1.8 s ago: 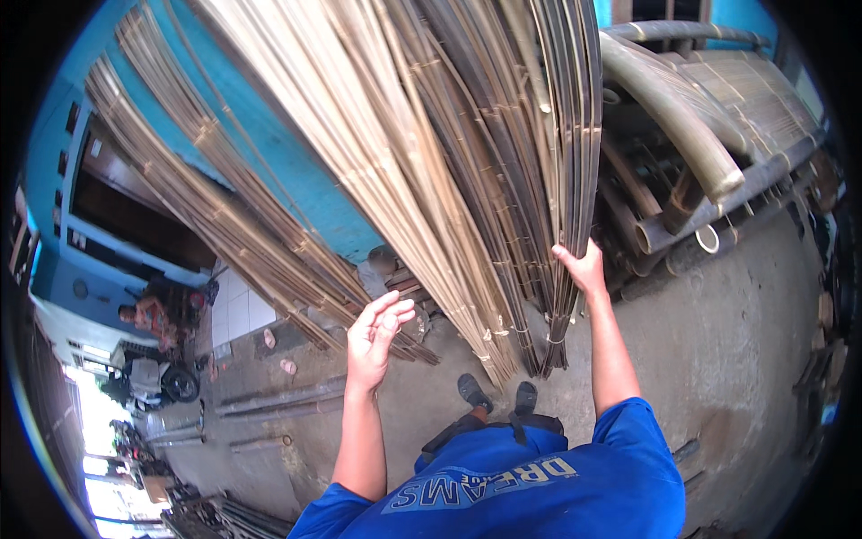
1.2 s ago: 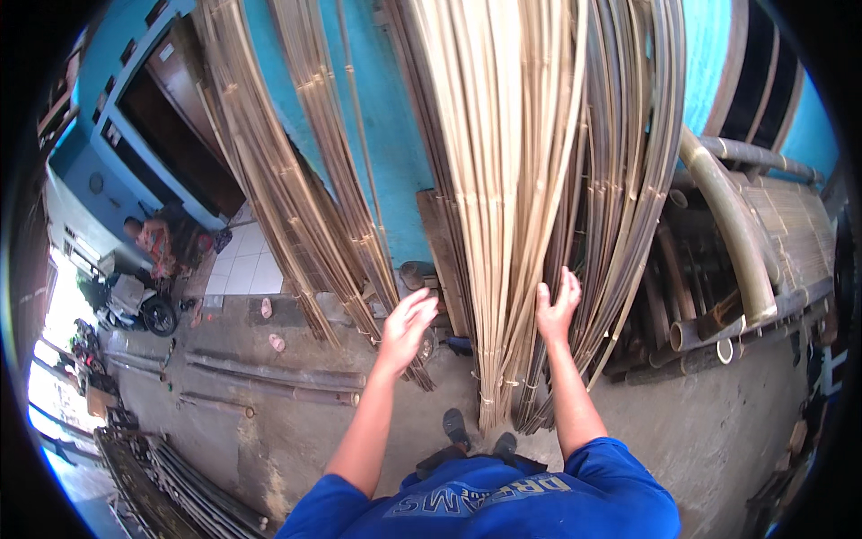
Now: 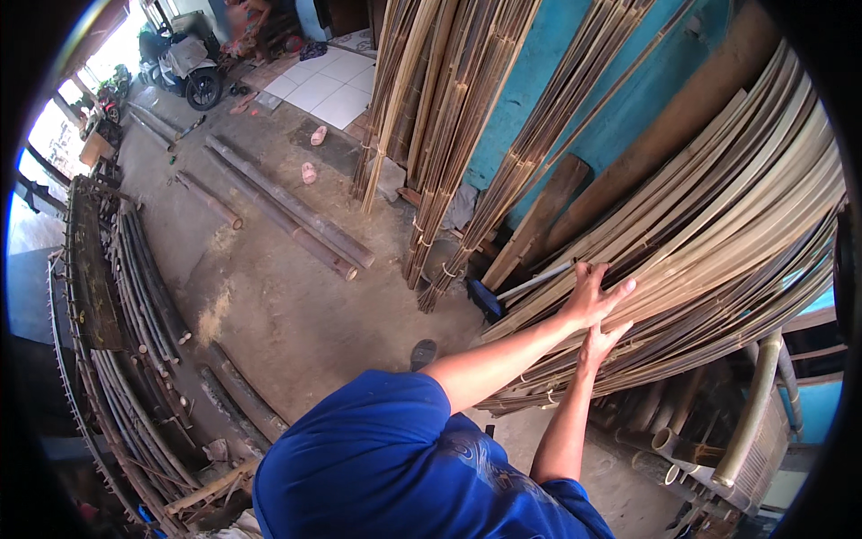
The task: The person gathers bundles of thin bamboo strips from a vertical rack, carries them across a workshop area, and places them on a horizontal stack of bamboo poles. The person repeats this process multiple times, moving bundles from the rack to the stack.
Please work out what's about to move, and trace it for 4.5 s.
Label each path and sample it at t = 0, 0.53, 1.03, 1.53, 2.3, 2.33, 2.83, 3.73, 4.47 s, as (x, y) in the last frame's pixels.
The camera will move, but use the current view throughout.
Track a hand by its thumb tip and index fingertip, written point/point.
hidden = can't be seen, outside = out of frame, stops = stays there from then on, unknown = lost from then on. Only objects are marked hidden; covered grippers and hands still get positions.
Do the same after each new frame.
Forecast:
bundle of thin bamboo strips: (700, 263) (698, 275) (713, 272) (711, 321) (698, 357) (702, 360) (671, 326) (708, 331) (678, 337)
left hand: (632, 287)/(607, 269) (625, 292)/(605, 265) (624, 323)/(621, 300) (609, 347)/(613, 342) (591, 371)/(593, 357) (591, 375)/(594, 365) (650, 429)/(666, 375) (676, 407)/(692, 357) (571, 393)/(590, 343)
right hand: (596, 311)/(634, 308) (588, 322)/(633, 321) (598, 334)/(631, 323) (588, 368)/(626, 354) (573, 383)/(592, 363) (573, 387)/(593, 367) (561, 400)/(578, 385) (608, 446)/(635, 433) (622, 388)/(644, 391)

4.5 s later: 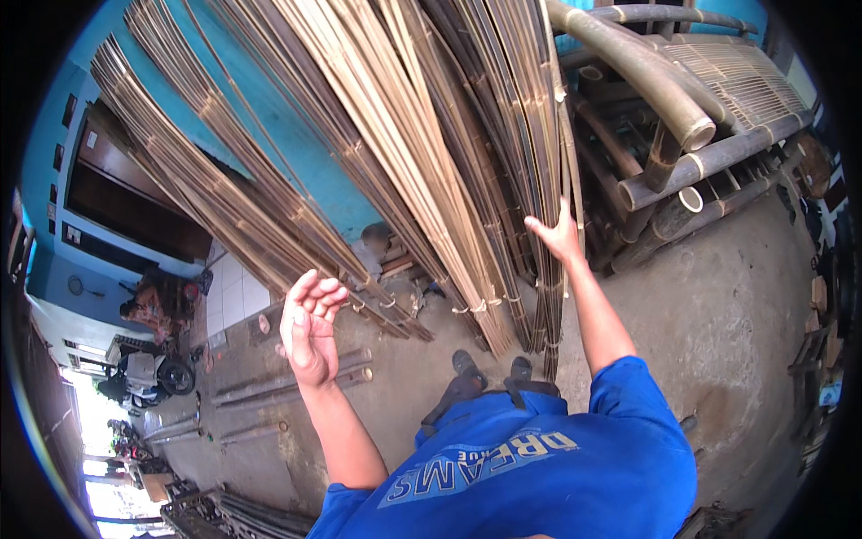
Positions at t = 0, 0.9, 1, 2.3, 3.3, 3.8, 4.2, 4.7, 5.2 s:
bundle of thin bamboo strips: (528, 135) (388, 102) (397, 100) (399, 127) (405, 317) (408, 191) (570, 122) (536, 76) (438, 70)
left hand: (295, 313)/(311, 272) (401, 196)/(382, 184) (413, 196)/(387, 183) (431, 261)/(391, 214) (376, 240)/(379, 253) (472, 191)/(476, 215) (457, 185)/(466, 185) (455, 157)/(413, 164) (459, 216)/(431, 184)
right hand: (528, 222)/(559, 197) (431, 204)/(459, 183) (432, 206)/(455, 187) (454, 299)/(458, 267) (401, 368)/(450, 282) (454, 310)/(503, 246) (530, 228)/(586, 199) (526, 196)/(563, 165) (406, 189)/(441, 141)

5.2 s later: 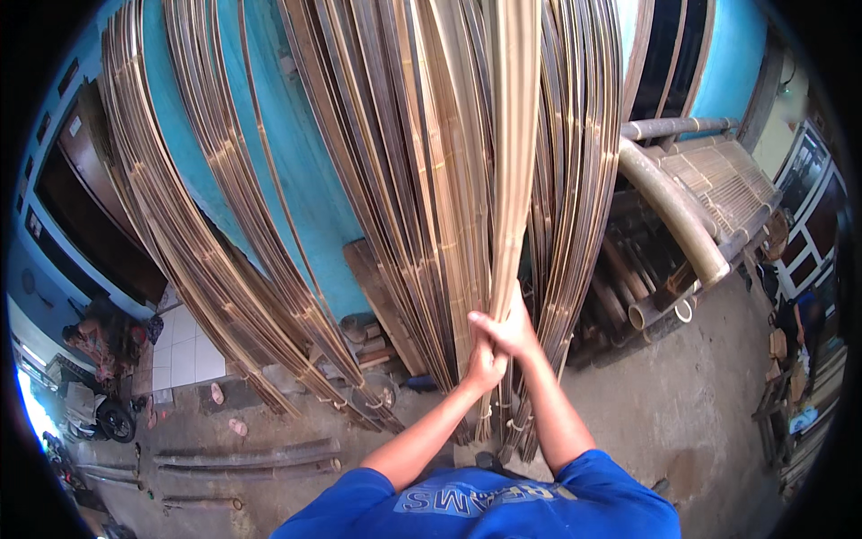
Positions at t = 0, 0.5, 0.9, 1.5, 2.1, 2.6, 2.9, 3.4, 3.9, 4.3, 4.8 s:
bundle of thin bamboo strips: (515, 189) (615, 261) (582, 300) (578, 301) (514, 213) (515, 199) (518, 185) (518, 197) (487, 191) (515, 203) (606, 282)
left hand: (507, 343)/(482, 308) (536, 385)/(499, 345) (561, 383)/(536, 348) (426, 296)/(365, 277) (447, 287)/(441, 279) (495, 299)/(487, 289) (495, 274)/(487, 262) (476, 278)/(481, 270) (453, 280)/(464, 290) (493, 284)/(500, 292) (554, 326)/(562, 314)
right hand: (470, 317)/(504, 267) (605, 350)/(544, 307) (593, 334)/(606, 286) (552, 325)/(569, 274) (527, 278)/(557, 261) (533, 281)/(548, 270) (520, 298)/(550, 278) (615, 269)/(615, 270) (565, 245)/(548, 254) (560, 251)/(540, 260) (545, 290)/(512, 307)

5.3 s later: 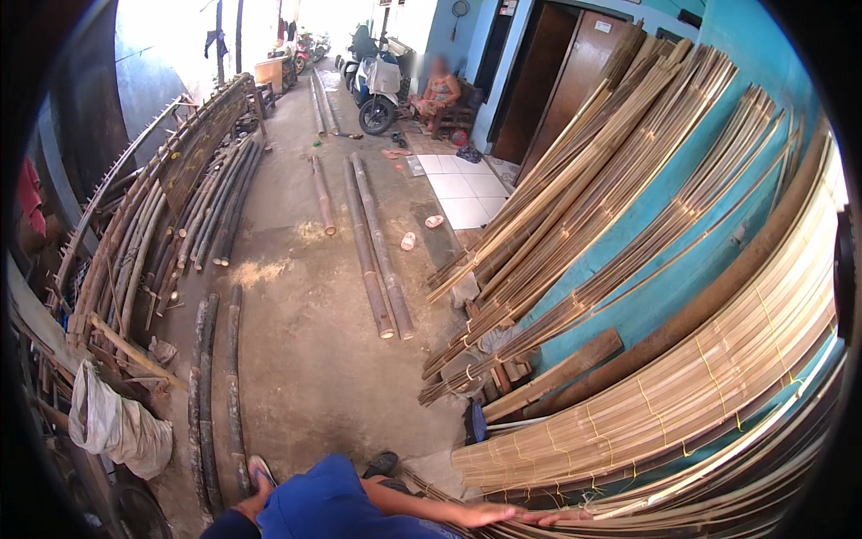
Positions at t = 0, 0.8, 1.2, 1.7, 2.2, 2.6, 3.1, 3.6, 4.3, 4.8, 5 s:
bundle of thin bamboo strips: (646, 523) (633, 519) outside outside outside outside outside (416, 533) (382, 343) (354, 230) (349, 197)
left hand: (512, 511)/(526, 509) (529, 504)/(530, 506) (441, 510)/(421, 520) (413, 533)/(443, 533) (377, 533)/(406, 530) (313, 505)/(324, 504) (403, 509)/(393, 513) (418, 442)/(405, 441) (370, 297)/(366, 303) (338, 215)/(332, 228) (328, 190)/(321, 202)
right hand: (586, 490)/(550, 470) (609, 501)/outside (608, 512)/outside outside outside outside outside outside (412, 310)/(375, 323) (364, 181)/(341, 194) (353, 151)/(335, 162)

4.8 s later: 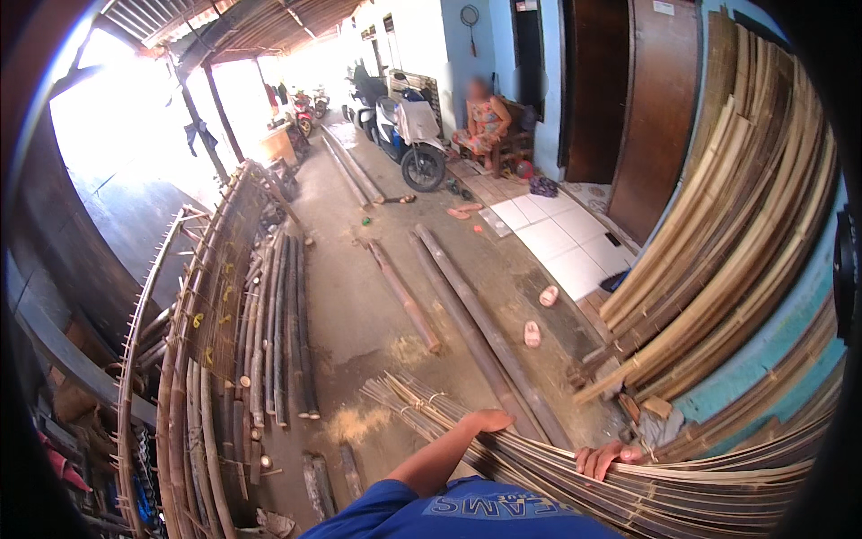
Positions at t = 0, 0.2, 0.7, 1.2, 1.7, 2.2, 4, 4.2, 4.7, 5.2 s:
bundle of thin bamboo strips: (593, 485) (558, 424) (467, 314) (375, 229) (351, 170) (330, 141) (321, 103) (322, 102) (320, 96) (326, 93)
left hand: (518, 418)/(505, 425) (478, 368)/(466, 380) (408, 306)/(408, 308) (362, 234)/(359, 249) (341, 184)/(339, 195) (332, 157)/(330, 167) (319, 114)/(318, 119) (320, 112)/(319, 117) (320, 105)/(319, 108) (324, 101)/(324, 104)
right hand: (626, 452)/(596, 482) (575, 380)/(550, 411) (445, 252)/(428, 277) (364, 187)/(351, 202) (344, 139)/(336, 149) (326, 120)/(319, 129) (318, 92)/(315, 96) (320, 92)/(317, 96) (318, 87)/(316, 91) (324, 84)/(322, 87)

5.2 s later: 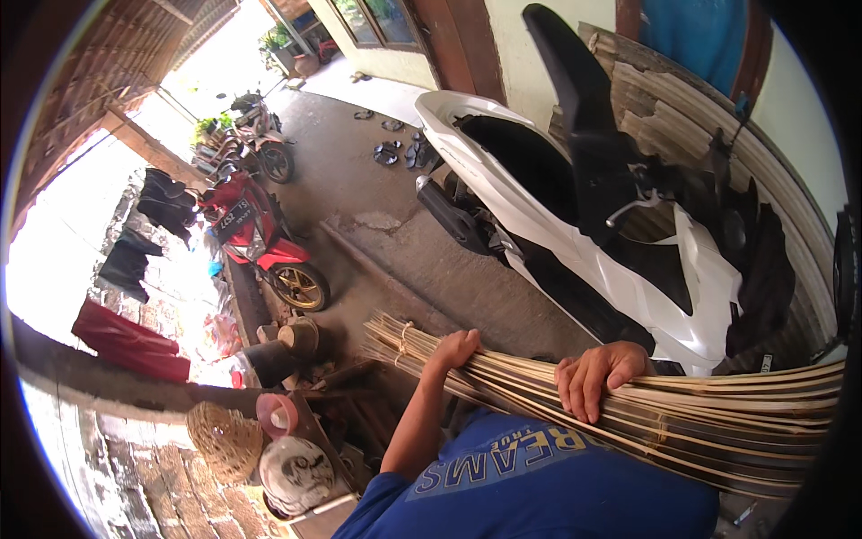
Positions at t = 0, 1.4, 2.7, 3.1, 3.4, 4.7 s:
bundle of thin bamboo strips: (593, 402) (352, 104) (304, 41) (312, 48) (305, 45) (266, 57)
left hand: (477, 335)/(478, 348) (356, 113)/(355, 124) (329, 64)/(330, 70) (315, 63)/(323, 63) (308, 56)/(314, 58) (268, 64)/(270, 67)
right hand: (617, 388)/(593, 424) (337, 69)/(331, 84) (307, 34)/(305, 41) (305, 31)/(300, 37) (299, 32)/(295, 37) (261, 49)/(261, 53)

